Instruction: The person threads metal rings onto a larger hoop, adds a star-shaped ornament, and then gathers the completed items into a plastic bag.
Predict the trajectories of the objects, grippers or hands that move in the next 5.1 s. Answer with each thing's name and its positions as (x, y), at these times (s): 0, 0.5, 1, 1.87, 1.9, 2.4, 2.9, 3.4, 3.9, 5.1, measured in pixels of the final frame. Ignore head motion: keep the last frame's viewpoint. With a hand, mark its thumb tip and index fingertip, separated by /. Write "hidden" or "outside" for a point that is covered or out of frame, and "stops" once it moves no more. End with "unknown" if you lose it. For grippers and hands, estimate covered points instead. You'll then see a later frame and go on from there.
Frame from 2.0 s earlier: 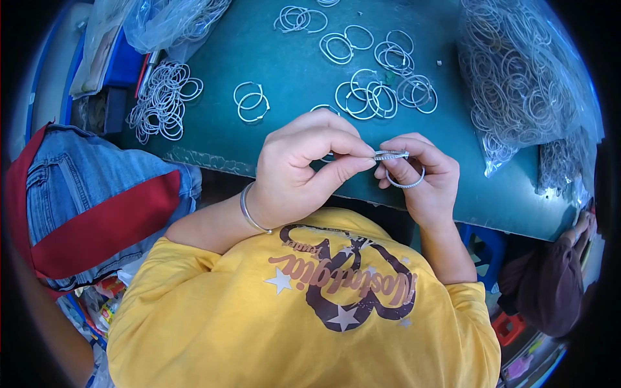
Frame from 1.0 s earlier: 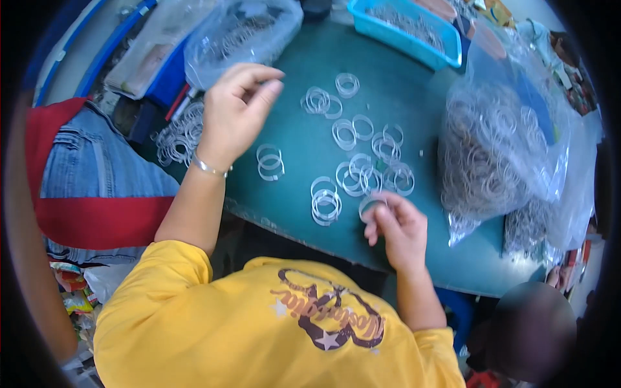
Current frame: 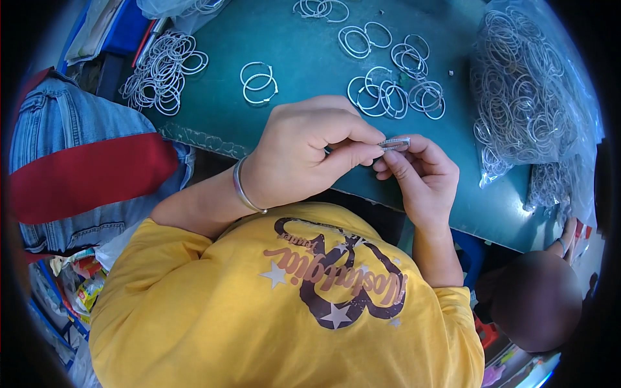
textured silver hoop earring: (393, 145) (385, 139) (386, 145) (385, 150) (386, 150) outside hidden hidden hidden hidden
silver hoop earring: (256, 77) (256, 77) (256, 77) (256, 77) (256, 77) (256, 77) (277, 84) (326, 99) (364, 122) (391, 137)
silver hoop earring: (259, 89) (259, 89) (259, 89) (259, 89) (259, 89) (265, 92) (271, 95) (316, 107) (347, 127) hidden
left hand: (368, 146)/(375, 136) (359, 131)/(368, 128) (357, 135)/(367, 133) (351, 138)/(372, 139) (350, 139)/(371, 140) (301, 103)/(307, 99) (280, 116)/(271, 79) (327, 128)/(325, 94) (340, 129)/(347, 117) (369, 154)/(376, 126)
right hand: (388, 153)/(389, 141) (390, 154)/(391, 145) (395, 157)/(398, 147) (403, 157)/(399, 138) (404, 157)/(400, 137) outside (288, 91)/(281, 70) (342, 98)/(348, 92) (371, 136)/(380, 113) (405, 142)/(407, 130)

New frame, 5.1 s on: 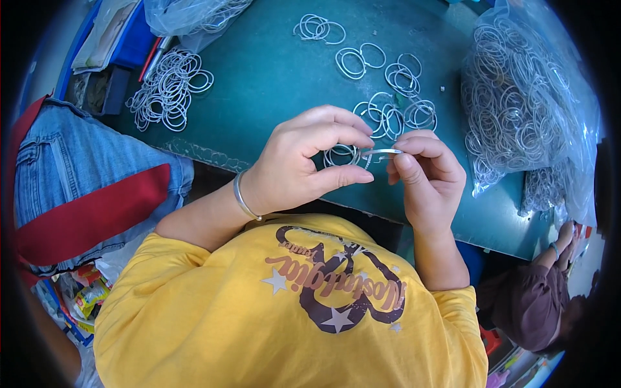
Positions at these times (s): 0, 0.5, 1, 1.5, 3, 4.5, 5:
silver hoop earring: (382, 153) (383, 143) (381, 140) (383, 142) (398, 185) (363, 112) (364, 95)
silver hoop earring: hidden (359, 159) (355, 173) (352, 176) (384, 146) hidden hidden
left hand: (363, 169)/(369, 144) (356, 148)/(365, 141) (349, 134)/(366, 145) (348, 134)/(367, 148) (365, 167)/(366, 160) (126, 45)/(132, 34) (139, 34)/(144, 23)
right hand: (396, 158)/(398, 146) (402, 150)/(401, 134) (386, 161)/(399, 124) (395, 149)/(397, 128) (375, 165)/(379, 154) (311, 82)/(313, 75) (300, 94)/(304, 84)

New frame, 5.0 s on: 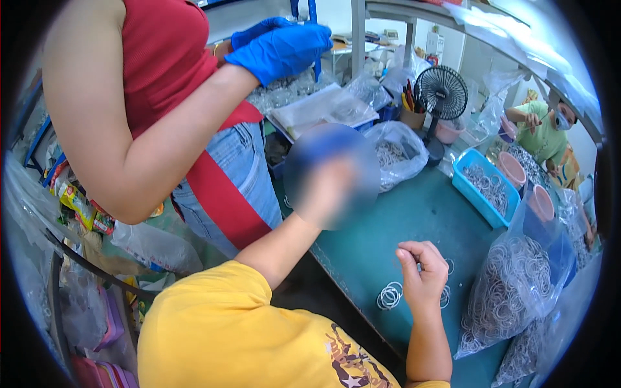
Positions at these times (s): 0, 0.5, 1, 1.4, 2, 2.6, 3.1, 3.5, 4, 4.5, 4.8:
silver hoop earring: (423, 260) (426, 255) (413, 290) (402, 314) (405, 314) (405, 312) (399, 306) (385, 203) hidden hidden hidden
silver hoop earring: hidden (394, 215) (409, 281) (406, 291) (408, 293) (407, 299) (398, 297) (382, 200) hidden hidden hidden
silver hoop earring: hidden hidden hidden hidden hidden hidden hidden (395, 299) (413, 303) (409, 303) (407, 304)
left hand: (344, 163)/(348, 159) (379, 205)/(382, 203) (395, 272)/(402, 270) (395, 289)/(403, 285) (395, 284)/(402, 280) (397, 291)/(404, 292) (393, 302)/(396, 302) (382, 201)/(387, 201) (401, 198)/(404, 189) (398, 298)/(402, 296) (397, 301)/(400, 297)
right hand: (400, 250)/(404, 247) (412, 245)/(416, 239) (412, 288)/(418, 284) (418, 294)/(409, 295) (413, 304)/(416, 300) (416, 300)/(422, 292) (408, 299)/(412, 295) (395, 300)/(406, 289) (419, 301)/(419, 301) (411, 308)/(415, 302) (407, 310)/(417, 302)

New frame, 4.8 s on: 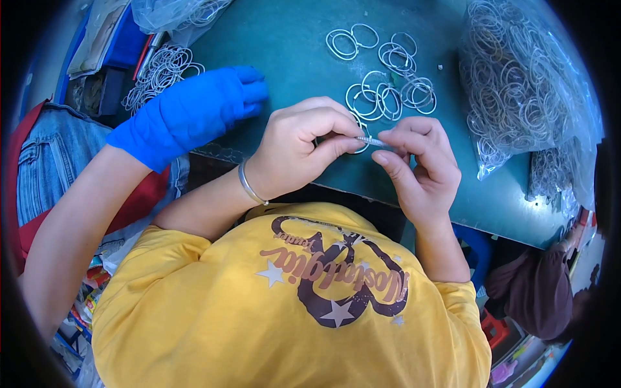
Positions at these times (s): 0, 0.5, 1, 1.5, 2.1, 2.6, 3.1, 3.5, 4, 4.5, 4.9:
silver hoop earring: (374, 142) (382, 154) (376, 159) (372, 169) (289, 143) (323, 162) (336, 174) (336, 170) (338, 171) (341, 169) (343, 174)
silver hoop earring: hidden hidden hidden hidden (340, 134) (348, 152) (364, 164) (367, 167) (371, 166) stops
left hand: (353, 142)/(354, 135) (353, 154)/(358, 146) (353, 145)/(361, 124) (354, 156)/(364, 136) (307, 136)/(299, 115) (326, 151)/(326, 136) (344, 168)/(348, 158) (347, 165)/(351, 157) (346, 166)/(355, 159) (349, 168)/(356, 157) (353, 171)/(359, 163)
right hand: (379, 151)/(388, 133) (394, 160)/(392, 148) (381, 181)/(399, 149) (371, 191)/(387, 166) (334, 136)/(340, 120) (353, 146)/(353, 133) (374, 170)/(382, 159) (369, 175)/(372, 162) (377, 172)/(383, 158) (386, 166)/(385, 162) (382, 166)/(378, 158)

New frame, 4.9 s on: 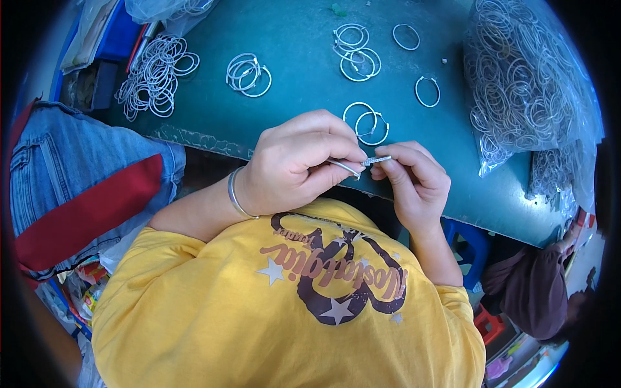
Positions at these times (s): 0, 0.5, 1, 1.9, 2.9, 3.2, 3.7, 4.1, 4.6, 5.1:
silver hoop earring: (343, 168) (344, 168) (346, 161) (341, 172) (334, 156) (334, 145) (339, 158) (337, 157) (337, 159) (334, 165)
silver hoop earring: (376, 160) (374, 158) (383, 155) (382, 160) (339, 155) (340, 144) (347, 157) (349, 157) (349, 160) (337, 164)
silver hoop earring: (360, 118) (360, 118) (360, 118) (360, 118) (361, 131) (364, 141) (375, 145) (377, 146) (369, 149) (377, 143)
left hand: (354, 165)/(361, 156) (351, 159)/(364, 150) (350, 158)/(360, 142) (356, 156)/(358, 157) (347, 145)/(348, 119) (342, 137)/(344, 128) (350, 151)/(354, 139) (353, 148)/(358, 136) (350, 154)/(352, 131) (348, 159)/(348, 131)
right hand: (383, 160)/(380, 151) (389, 156)/(379, 150) (392, 169)/(407, 153) (386, 167)/(394, 146) (373, 127)/(377, 118) (363, 159)/(382, 136) (383, 149)/(390, 140) (385, 153)/(393, 144) (378, 155)/(383, 145) (389, 155)/(393, 147)

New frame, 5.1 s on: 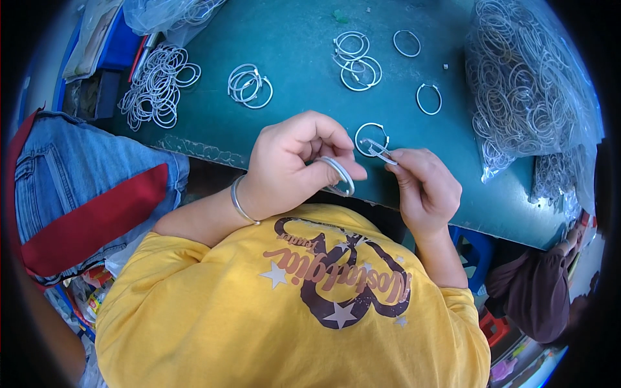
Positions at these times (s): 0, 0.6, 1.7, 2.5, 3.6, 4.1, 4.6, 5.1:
silver hoop earring: (336, 176) (332, 163) (318, 150) (335, 158) (336, 164) (336, 168) (331, 166) (331, 166)
silver hoop earring: (339, 175) (339, 165) (322, 153) (341, 156) (344, 165) (342, 167) stops
silver hoop earring: (378, 152) (379, 160) (325, 158) (334, 159) (339, 166) (334, 169) stops
silver hoop earring: (372, 139) (372, 139) (372, 138) (370, 151) (373, 154) (372, 152) (377, 152) (378, 158)
left hand: (350, 170)/(348, 142) (342, 156)/(343, 149) (327, 134)/(325, 129) (344, 146)/(349, 138) (347, 151)/(353, 143) (338, 148)/(355, 148) (346, 155)/(358, 146) (353, 148)/(365, 145)
right hand: (390, 164)/(394, 156) (389, 173)/(405, 166) (379, 157)/(381, 146) (375, 165)/(387, 154) (380, 159)/(384, 150) (405, 145)/(396, 136) (400, 151)/(397, 138) (395, 155)/(397, 139)

